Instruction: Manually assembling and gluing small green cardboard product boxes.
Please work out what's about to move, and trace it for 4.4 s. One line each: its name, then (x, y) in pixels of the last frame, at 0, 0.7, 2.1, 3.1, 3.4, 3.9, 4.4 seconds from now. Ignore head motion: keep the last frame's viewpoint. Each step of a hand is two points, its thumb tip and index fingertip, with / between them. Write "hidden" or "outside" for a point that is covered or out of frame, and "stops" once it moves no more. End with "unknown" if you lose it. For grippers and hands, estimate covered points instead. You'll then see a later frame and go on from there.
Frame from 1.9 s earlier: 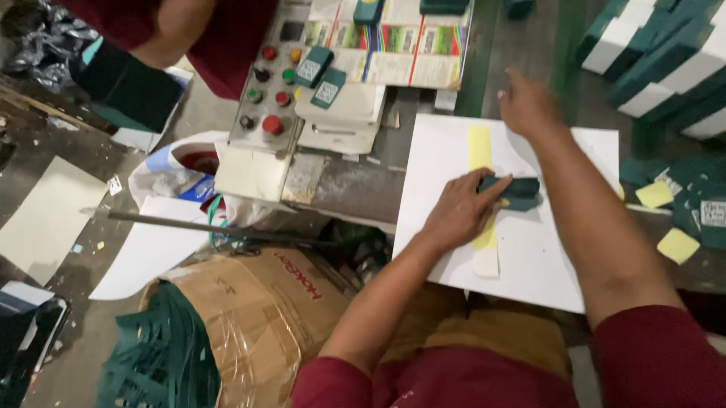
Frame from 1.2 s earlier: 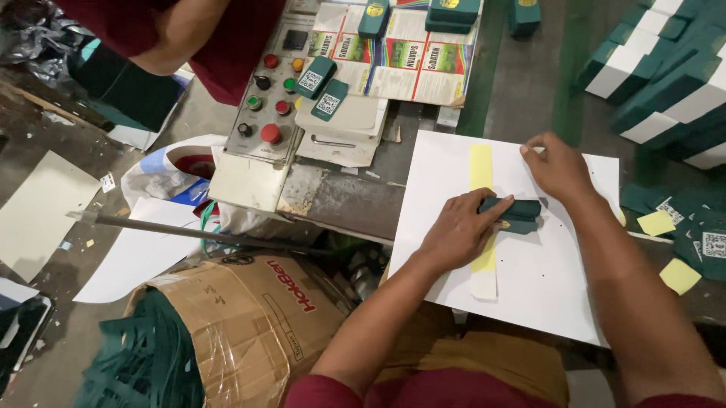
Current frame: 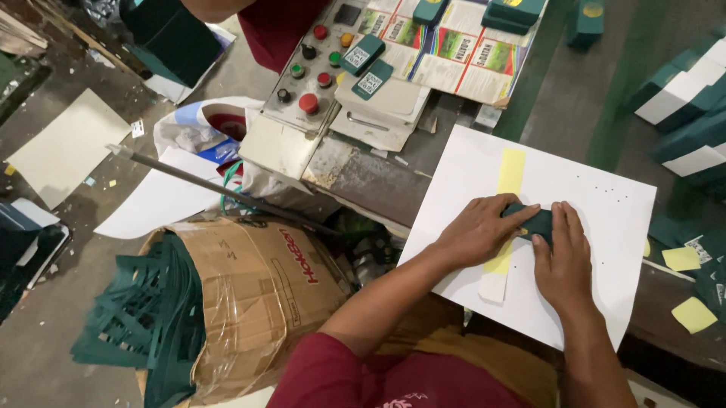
left hand: (520, 236)/(539, 206) (503, 223)/(511, 179) (497, 233)/(505, 201) (500, 229)/(501, 200) (499, 229)/(498, 200) (499, 226)/(499, 197) (501, 225)/(504, 199)

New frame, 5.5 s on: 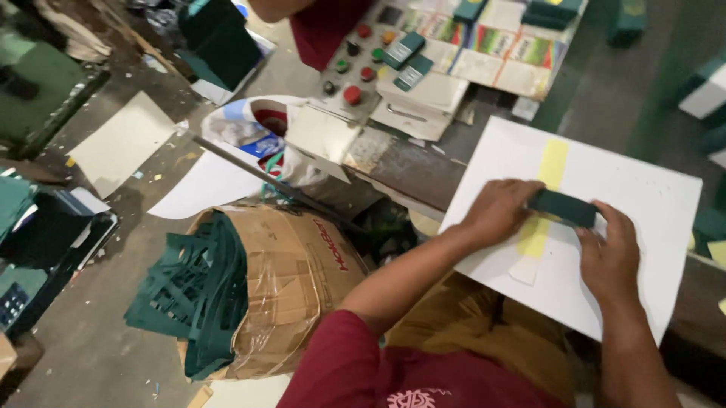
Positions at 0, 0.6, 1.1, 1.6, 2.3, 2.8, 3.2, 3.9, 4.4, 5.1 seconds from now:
stack of green cardboard tags: (563, 207) (565, 203) (544, 216) (540, 237) (467, 295) (463, 294) (464, 295) (465, 299) (468, 307) (479, 304)
left hand: (531, 212)/(542, 184) (541, 193)/(529, 167) (523, 210)/(509, 185) (516, 230)/(517, 201) (444, 265)/(460, 288) (447, 274)/(455, 286) (443, 279)/(452, 290) (447, 284)/(454, 294) (451, 290)/(462, 299) (456, 286)/(463, 296)
right hand: (580, 232)/(594, 205) (589, 214)/(598, 195) (569, 224)/(569, 212) (556, 253)/(563, 229) (505, 312)/(491, 305) (500, 328)/(491, 295) outside/(721, 265) outside outside (629, 374)/(632, 386)

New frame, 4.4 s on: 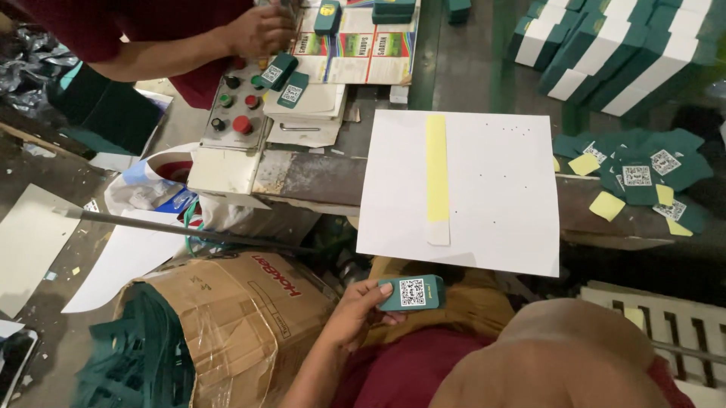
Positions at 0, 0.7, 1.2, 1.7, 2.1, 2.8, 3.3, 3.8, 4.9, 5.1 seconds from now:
stack of green cardboard tags: (408, 294) (417, 287) (410, 261) (423, 221) (447, 200) stops
left hand: (388, 284)/(403, 288) (391, 278)/(402, 285) (384, 257)/(391, 266) (402, 224)/(402, 222) (428, 210)/(423, 178) stops
right hand: outside (496, 297)/(508, 307) (498, 197)/(484, 185) (452, 221)/(446, 181) (463, 213)/(465, 181) (460, 216)/(466, 182) (462, 215)/(468, 185) stops

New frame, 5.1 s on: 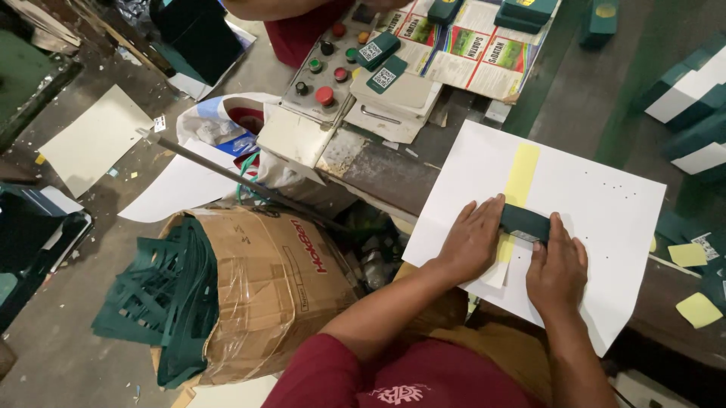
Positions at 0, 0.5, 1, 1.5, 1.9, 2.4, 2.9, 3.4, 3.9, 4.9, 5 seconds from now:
right hand: (539, 244)/(557, 214) (538, 244)/(557, 215) (538, 244)/(556, 215) (536, 243)/(553, 214) (535, 246)/(552, 216) (534, 244)/(551, 215) (545, 250)/(565, 213) (585, 232)/(601, 196) (540, 245)/(563, 205) (537, 241)/(551, 209) (538, 242)/(552, 210)

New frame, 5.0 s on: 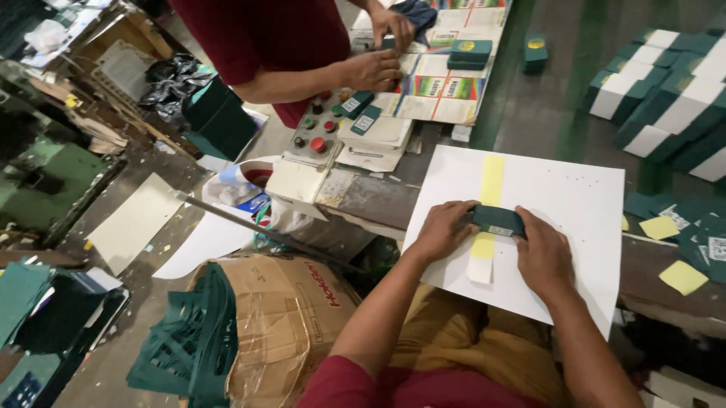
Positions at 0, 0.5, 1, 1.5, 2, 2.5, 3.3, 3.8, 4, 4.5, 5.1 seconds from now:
right hand: (516, 240)/(521, 209) (518, 242)/(523, 209) (521, 240)/(526, 204) (583, 203)/(575, 209) (641, 192)/(623, 212) (631, 37)/(633, 59) (555, 205)/(553, 221) (544, 218)/(548, 230) (545, 217)/(551, 225) (570, 201)/(634, 157) (503, 237)/(509, 206)

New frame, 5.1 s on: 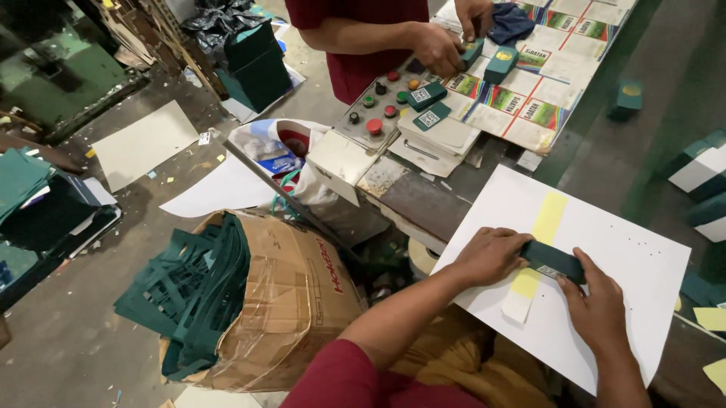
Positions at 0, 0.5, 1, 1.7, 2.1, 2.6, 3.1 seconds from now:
stack of green cardboard tags: (554, 262) (559, 266) (565, 270) (559, 259) (564, 259) (569, 260) (547, 262)
left hand: (525, 265)/(530, 237) (541, 223)/(553, 180) (619, 175)/(635, 129) (529, 265)/(539, 236) (530, 262)/(538, 235) (538, 253)/(536, 225) (531, 250)/(516, 238)
right hand: (557, 280)/(574, 251) (563, 281)/(576, 260) (571, 285)/(582, 262) (564, 277)/(576, 254) (569, 280)/(580, 253) (573, 277)/(588, 257) (558, 273)/(569, 267)

